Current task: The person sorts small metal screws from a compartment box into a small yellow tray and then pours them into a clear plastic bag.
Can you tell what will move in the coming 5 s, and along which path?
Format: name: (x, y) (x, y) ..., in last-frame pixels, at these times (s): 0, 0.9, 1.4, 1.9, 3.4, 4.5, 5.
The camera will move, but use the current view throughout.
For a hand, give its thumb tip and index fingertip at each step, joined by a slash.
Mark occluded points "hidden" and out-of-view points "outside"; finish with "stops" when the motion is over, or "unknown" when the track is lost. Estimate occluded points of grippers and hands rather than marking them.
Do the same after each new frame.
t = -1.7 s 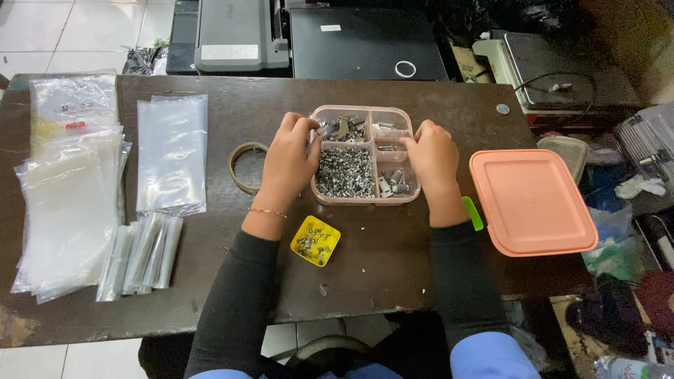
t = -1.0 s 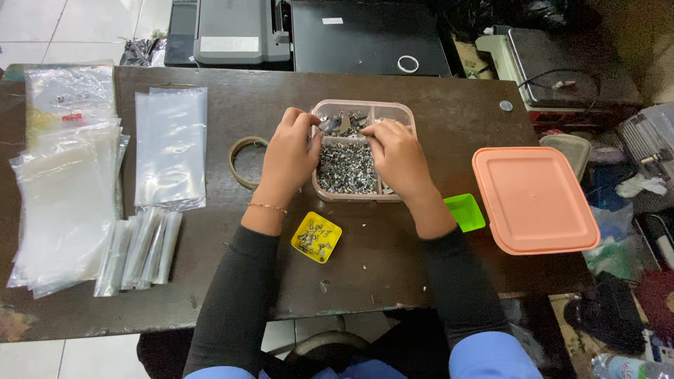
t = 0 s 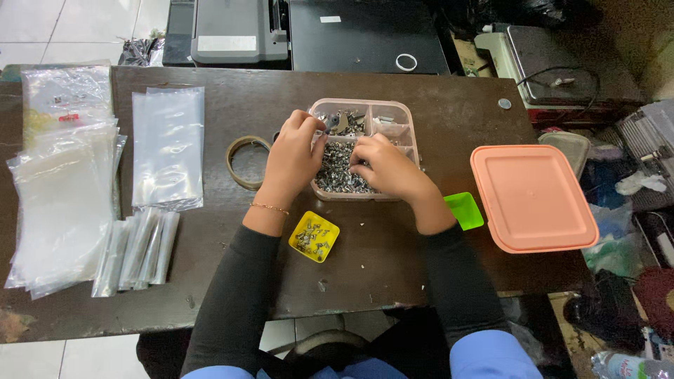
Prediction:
small metal screw: hidden hidden (354, 159) (317, 228) hidden hidden hidden
right hand: (353, 171)/(356, 168) (360, 173)/(359, 167) (358, 161)/(358, 159) (321, 225)/(314, 226) (352, 174)/(358, 165) (357, 176)/(360, 174) (355, 169)/(356, 167)

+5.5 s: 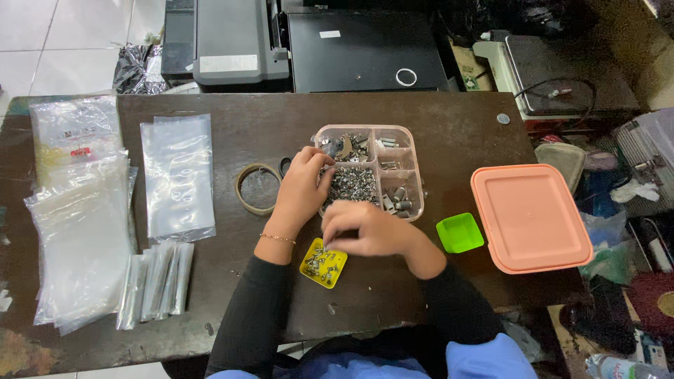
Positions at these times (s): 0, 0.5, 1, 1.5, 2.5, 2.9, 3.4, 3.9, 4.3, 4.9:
small metal screw: hidden hidden hidden hidden (363, 192) (362, 206) (330, 263) hidden hidden hidden
right hand: (325, 249)/(324, 248) (355, 188)/(350, 188) (360, 200)/(361, 193) (360, 203)/(363, 195) (364, 194)/(366, 194) (363, 209)/(363, 208) (333, 264)/(333, 261) (361, 190)/(358, 186) stops

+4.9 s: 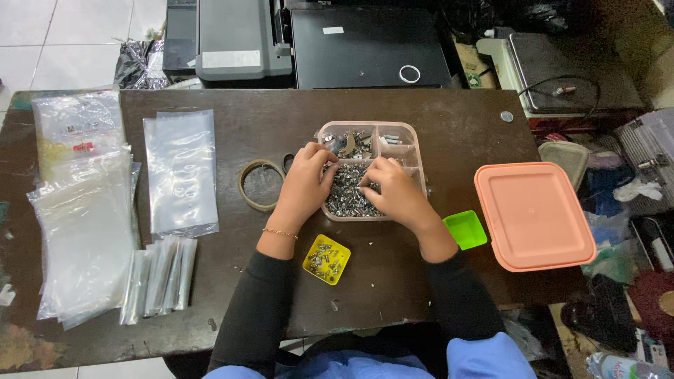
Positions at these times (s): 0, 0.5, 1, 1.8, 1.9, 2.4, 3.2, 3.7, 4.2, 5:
right hand: (364, 190)/(365, 188) (361, 194)/(364, 191) (341, 247)/(331, 239) (372, 185)/(370, 179) (371, 178)/(369, 176) (365, 189)/(366, 181) (366, 182)/(366, 178) (364, 186)/(361, 185) (366, 178)/(365, 174) (356, 184)/(355, 182)

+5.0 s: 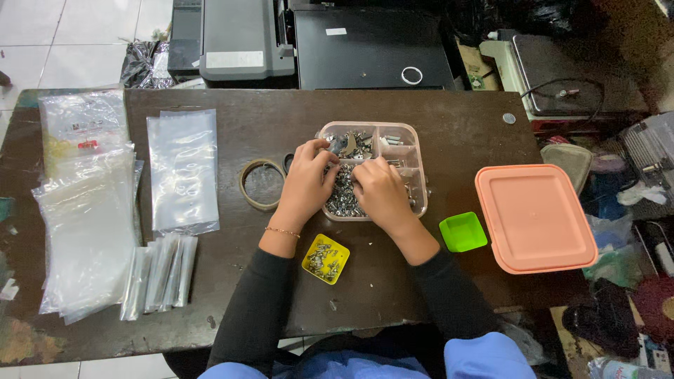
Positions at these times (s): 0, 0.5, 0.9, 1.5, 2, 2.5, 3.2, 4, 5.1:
right hand: (357, 184)/(356, 182) (359, 184)/(359, 180) (367, 188)/(367, 178) (366, 189)/(358, 186) (360, 189)/(361, 183) (365, 179)/(368, 176) (364, 187)/(362, 186) (365, 190)/(366, 188) (331, 246)/(326, 247)

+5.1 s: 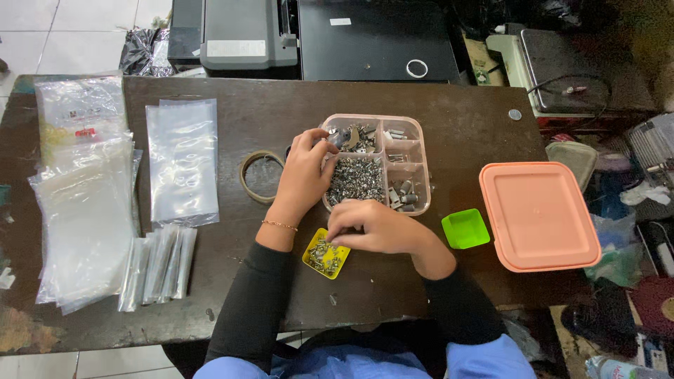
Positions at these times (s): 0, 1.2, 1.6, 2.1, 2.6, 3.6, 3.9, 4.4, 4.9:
left hand: (334, 160)/(333, 154) (342, 174)/(341, 170) (338, 177)/(345, 176) (335, 174)/(344, 168) (341, 175)/(341, 173) (339, 172)/(337, 168) stops
right hand: (331, 241)/(327, 242) (363, 184)/(364, 181) (374, 176)/(364, 172) (374, 180)/(361, 176) (364, 172)/(359, 168) (359, 170)/(360, 170) (361, 169)/(363, 169) (363, 172)/(364, 170) (363, 174)/(358, 172)

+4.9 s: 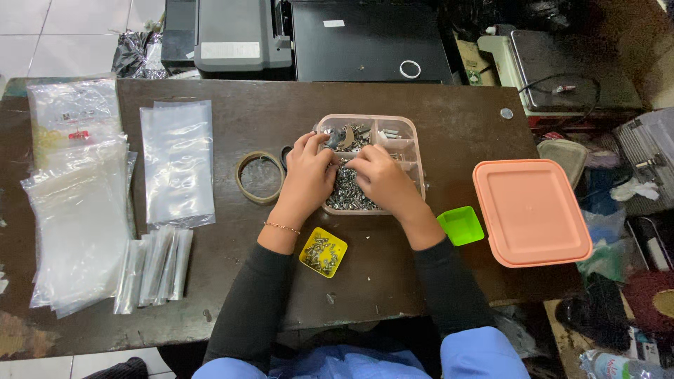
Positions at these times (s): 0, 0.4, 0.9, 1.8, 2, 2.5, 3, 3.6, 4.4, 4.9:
right hand: (358, 174)/(353, 171) (355, 175)/(356, 174) (355, 173)/(358, 173) (356, 207)/(346, 209) (372, 162)/(366, 160) (359, 169)/(359, 170) (361, 176)/(357, 173) (364, 179)/(362, 175) (357, 189)/(359, 185) (345, 217)/(343, 215)

